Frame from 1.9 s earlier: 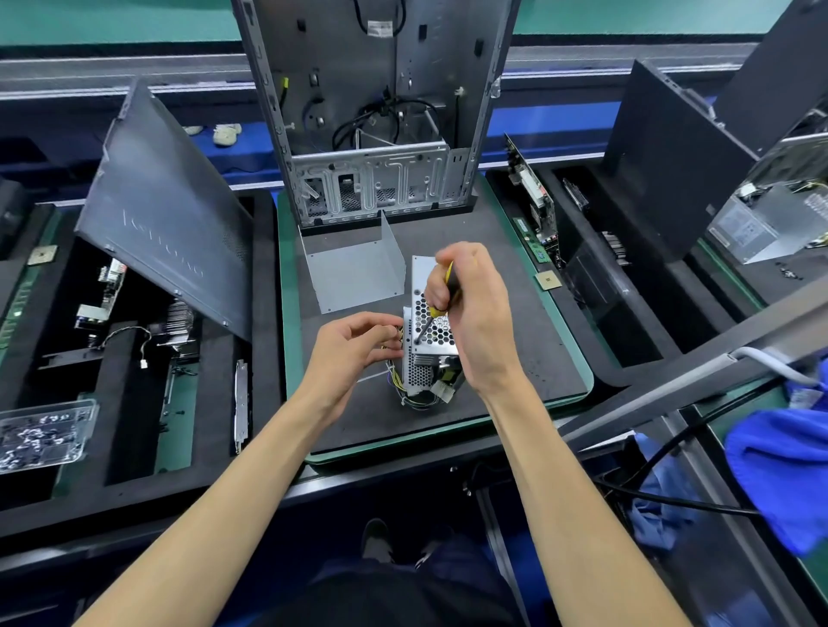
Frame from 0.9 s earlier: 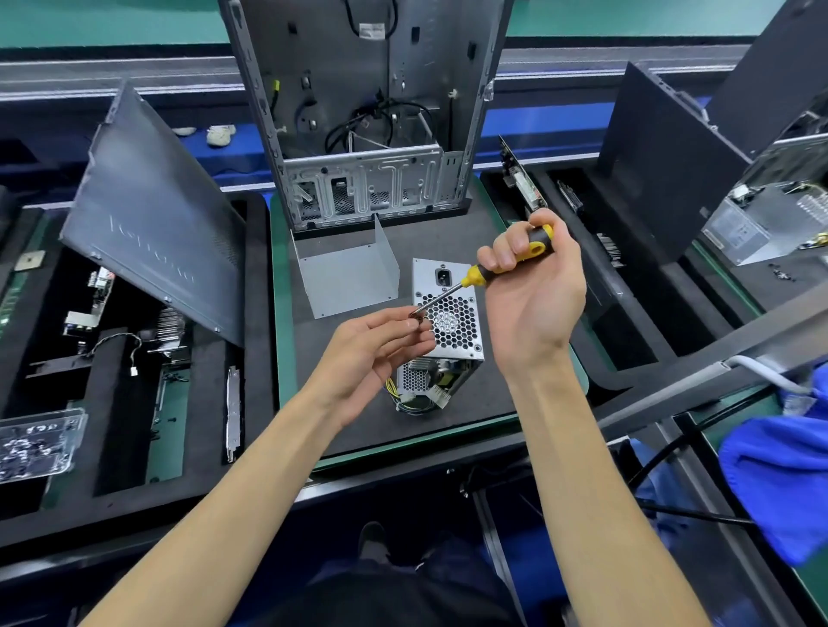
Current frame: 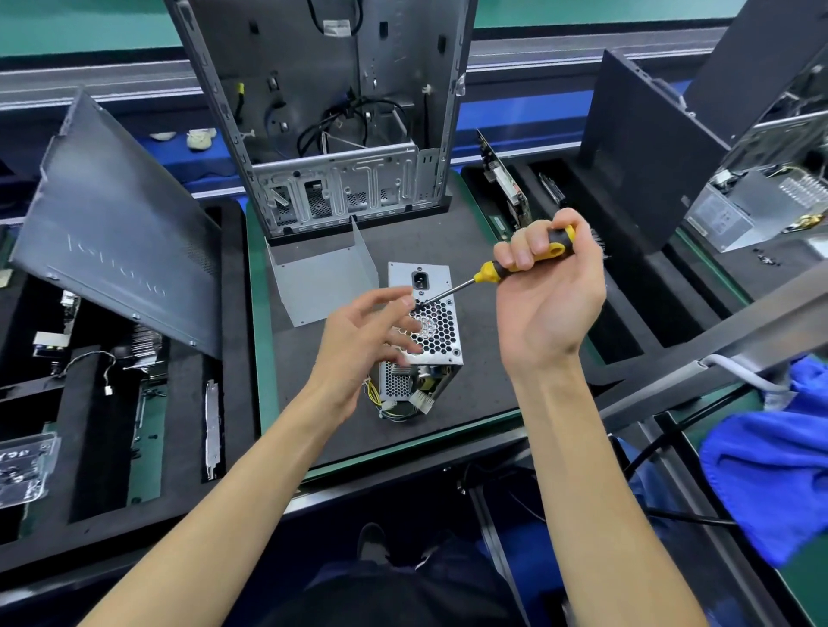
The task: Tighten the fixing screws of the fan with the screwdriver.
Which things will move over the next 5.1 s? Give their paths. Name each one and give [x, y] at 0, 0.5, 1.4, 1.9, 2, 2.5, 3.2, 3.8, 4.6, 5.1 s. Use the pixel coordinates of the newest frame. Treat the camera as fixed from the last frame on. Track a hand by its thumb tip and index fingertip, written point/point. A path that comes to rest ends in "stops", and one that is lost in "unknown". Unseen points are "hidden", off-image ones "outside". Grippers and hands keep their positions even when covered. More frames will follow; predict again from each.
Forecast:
yellow and black screwdriver: [493, 270] [507, 307] [473, 308] [467, 308] [466, 310] [472, 291] [485, 281] [461, 287] [513, 318] [558, 335]
open power supply unit with fan grille and wires: [420, 335] [421, 336] [418, 336] [416, 336] [416, 336] [430, 343] [430, 343] [430, 343] [471, 347] [468, 344]
small black screw: [422, 305] [454, 349] [449, 354] [448, 354] [445, 355] hidden hidden hidden hidden hidden
left hand: [407, 300]/[413, 301] [421, 348]/[414, 344] [419, 346]/[414, 345] [417, 348]/[411, 348] [417, 348]/[410, 347] [473, 274]/[445, 255] [510, 278]/[512, 261] [468, 267]/[490, 228] [434, 341]/[433, 348] [438, 355]/[422, 320]
right hand: [556, 226]/[547, 235] [553, 262]/[535, 276] [499, 252]/[458, 259] [484, 254]/[450, 259] [470, 259]/[455, 265] [495, 267]/[465, 234] [472, 302]/[477, 280] [451, 304]/[460, 291] [506, 303]/[497, 314] [564, 310]/[549, 315]

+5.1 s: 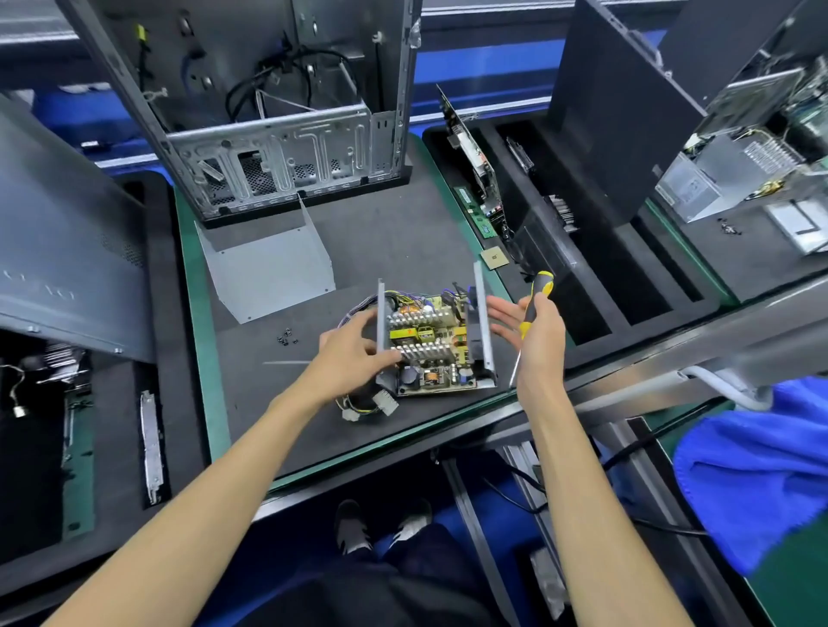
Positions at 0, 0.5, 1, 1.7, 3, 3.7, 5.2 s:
yellow and black screwdriver: [528, 326] [416, 303] [445, 291] [426, 300] [402, 325] [453, 318] [579, 232]
open power supply unit with fan grille and wires: [433, 340] [375, 329] [371, 328] [372, 327] [365, 331] [386, 327] [430, 301]
left hand: [402, 351]/[383, 312] [381, 306]/[351, 294] [372, 309]/[355, 296] [372, 311]/[354, 296] [363, 315]/[347, 301] [393, 311]/[372, 296] [438, 287]/[421, 265]
right hand: [535, 298]/[519, 305] [416, 267]/[387, 274] [493, 232]/[459, 296] [452, 252]/[427, 312] [410, 272]/[340, 269] [473, 268]/[443, 288] [577, 188]/[573, 206]

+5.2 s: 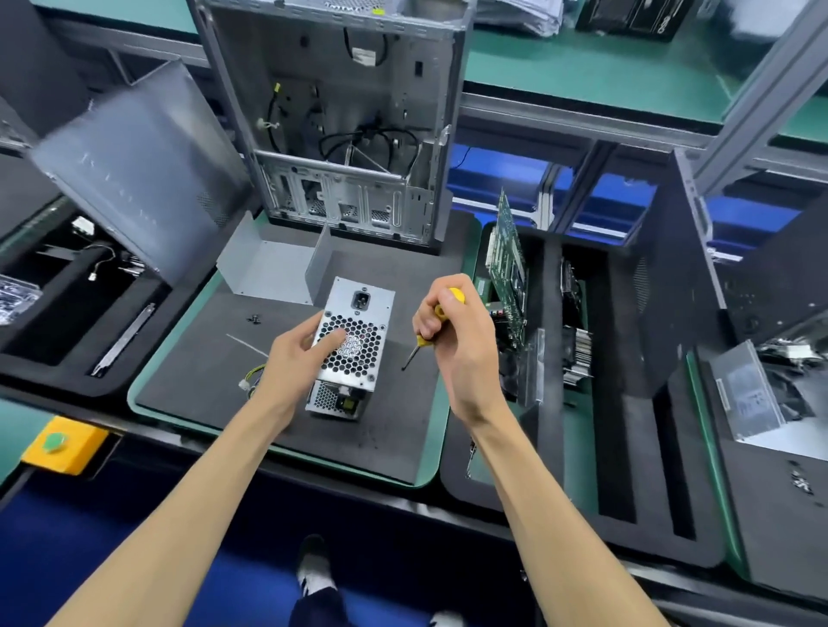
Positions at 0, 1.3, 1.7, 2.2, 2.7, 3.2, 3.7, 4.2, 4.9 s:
yellow and black screwdriver: [427, 334] [430, 318] [462, 325] [491, 305] [493, 309] [519, 316] [558, 305] [589, 312] [604, 321]
open power supply unit with fan grille and wires: [351, 346] [392, 353] [417, 360] [468, 373] stops
left hand: [345, 332]/[346, 308] [387, 333]/[386, 310] [406, 337]/[400, 319] [337, 362]/[340, 355] [352, 341]/[347, 347] [358, 353]/[362, 358] [447, 303]/[449, 303] [514, 354]/[520, 345] [518, 351]/[528, 348]
right hand: [439, 291]/[432, 307] [436, 265]/[427, 293] [458, 294]/[456, 319] [485, 257]/[490, 284] [511, 249]/[516, 271] [538, 261]/[543, 283] [599, 253]/[593, 274] [642, 268]/[637, 286] [662, 281]/[654, 300]

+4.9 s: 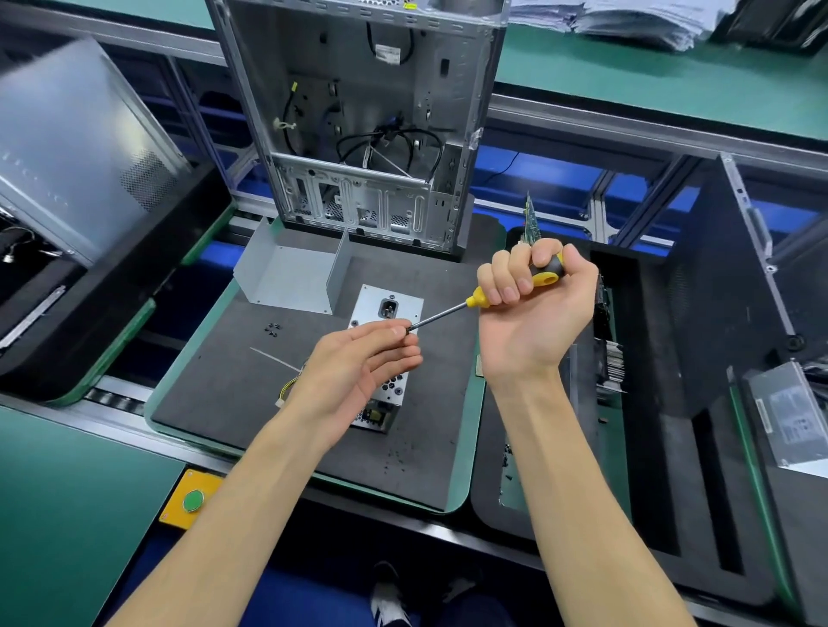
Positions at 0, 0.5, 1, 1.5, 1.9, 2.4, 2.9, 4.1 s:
yellow and black screwdriver: [481, 296] [479, 285] [469, 279] [454, 286] [438, 287] [413, 285] [409, 288] [414, 276]
small black screw: [409, 330] [406, 318] [405, 313] [418, 326] [406, 328] stops
left hand: [400, 333]/[411, 329] [400, 326]/[405, 315] [396, 318]/[403, 311] [389, 350]/[372, 315] [389, 352]/[372, 314] [388, 352]/[371, 313] [388, 352]/[371, 315] [386, 358]/[374, 329]
right hand: [545, 249]/[534, 270] [542, 237]/[531, 258] [526, 229]/[517, 252] [484, 227]/[475, 252] [457, 235]/[450, 255] [425, 230]/[396, 254] [403, 247]/[392, 251] [424, 220]/[391, 217]

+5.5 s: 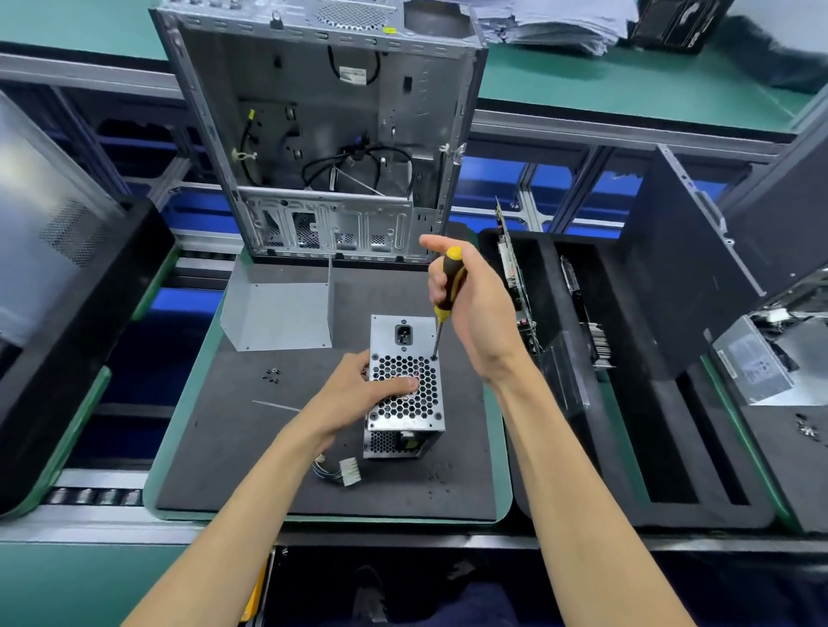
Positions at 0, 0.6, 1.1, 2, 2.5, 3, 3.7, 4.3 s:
yellow and black screwdriver: [444, 306] [447, 312] [445, 313] [452, 327] [488, 345] [495, 386] [509, 445] [454, 403]
open power supply unit with fan grille and wires: [404, 384] [404, 385] [404, 384] [402, 385] [406, 383] [434, 391] [434, 401] [384, 406]
left hand: [419, 384]/[414, 363] [420, 381]/[417, 362] [420, 382]/[418, 363] [418, 381]/[411, 364] [364, 367]/[378, 378] [387, 392]/[366, 368] [358, 363]/[370, 375] [312, 375]/[327, 385]
right hand: [456, 248]/[419, 251] [444, 256]/[424, 258] [446, 252]/[407, 264] [465, 276]/[452, 292] [454, 318]/[469, 345] [445, 369]/[474, 343] [476, 387]/[480, 375] [433, 377]/[431, 399]

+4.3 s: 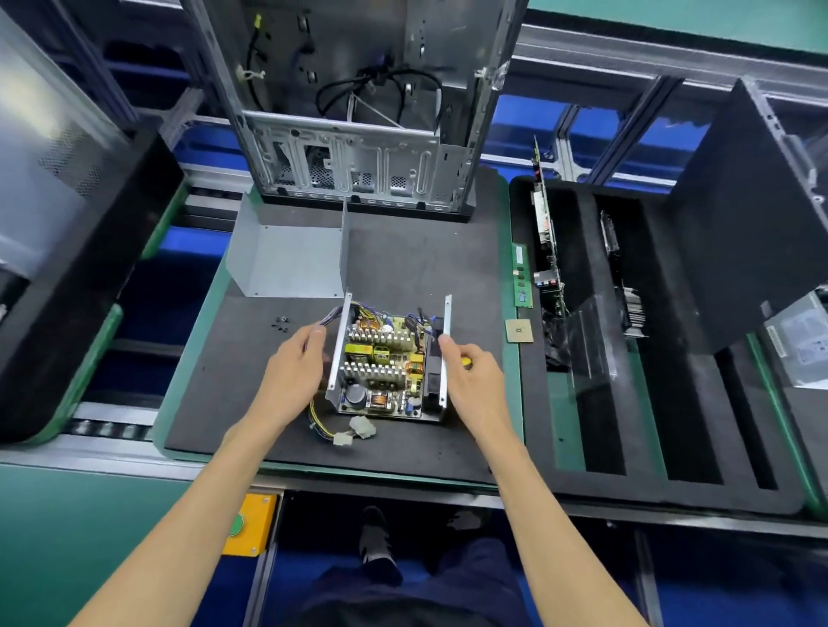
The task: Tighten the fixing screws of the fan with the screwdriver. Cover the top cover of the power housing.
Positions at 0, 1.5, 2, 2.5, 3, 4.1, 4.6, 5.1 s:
yellow and black screwdriver: [466, 366] hidden hidden [457, 327] [457, 327] hidden hidden hidden
U-shaped gray metal cover: hidden [291, 251] [289, 198] [351, 142] [354, 261] [400, 323] [429, 353] [420, 335]
left hand: [316, 326]/[332, 338] [252, 264]/[243, 269] [229, 214]/[223, 199] [269, 224]/[303, 203] [280, 285]/[311, 293] [395, 361]/[382, 356] [393, 262]/[397, 266] [441, 219]/[427, 228]
right hand: [445, 336]/[442, 360] [319, 229]/[341, 238] [356, 221]/[349, 207] [398, 213]/[418, 184] [416, 247]/[400, 251] [356, 238]/[358, 263] [372, 218]/[373, 269] [385, 241]/[391, 272]

